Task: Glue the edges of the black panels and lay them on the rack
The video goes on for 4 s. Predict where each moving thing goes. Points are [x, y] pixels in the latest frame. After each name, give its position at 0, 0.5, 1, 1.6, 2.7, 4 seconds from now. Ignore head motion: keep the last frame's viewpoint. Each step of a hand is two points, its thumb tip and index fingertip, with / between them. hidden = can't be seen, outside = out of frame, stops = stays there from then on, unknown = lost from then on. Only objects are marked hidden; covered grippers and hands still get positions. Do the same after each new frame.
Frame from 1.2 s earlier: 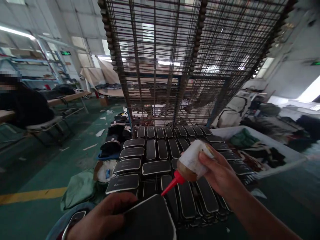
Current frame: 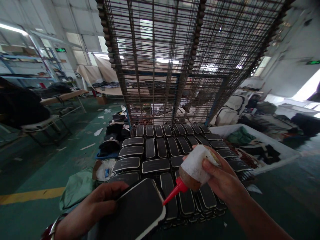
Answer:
black rounded panel: [136, 212] [139, 199] [136, 197] [131, 199] [131, 176] [130, 170]
glue bottle with red nozzle: [196, 169] [196, 158] [189, 165] [182, 181] [192, 172] [179, 175]
left hand: [121, 209]/[137, 195] [129, 200]/[137, 185] [131, 194]/[136, 181] [130, 184]/[132, 173] [118, 176]/[117, 168] [118, 174]/[117, 168]
right hand: [204, 159]/[198, 148] [204, 151]/[204, 147] [196, 158]/[195, 152] [189, 173]/[188, 160] [200, 169]/[201, 156] [187, 167]/[186, 159]

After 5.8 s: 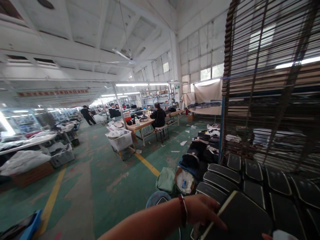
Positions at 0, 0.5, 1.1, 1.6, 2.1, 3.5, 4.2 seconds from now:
black rounded panel: [241, 219] [228, 219] [253, 237] [251, 235] [253, 238] [242, 235] outside
left hand: [226, 234]/[226, 221] [225, 227]/[238, 214] outside/[250, 227] outside/[255, 238] outside/[260, 239] [242, 220]/[246, 214] [250, 226]/[253, 218]

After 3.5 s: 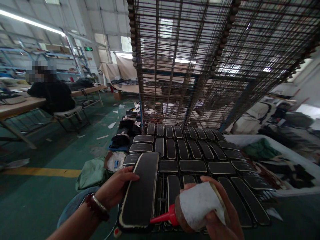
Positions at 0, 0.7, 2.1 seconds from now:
black rounded panel: [141, 190] [145, 191] [158, 190]
glue bottle with red nozzle: [198, 206] [193, 170] [190, 176]
left hand: [141, 179]/[145, 171] [145, 180]/[149, 171] [154, 190]/[157, 177]
right hand: [213, 211]/[204, 179] [202, 166]/[201, 155] [195, 174]/[194, 158]

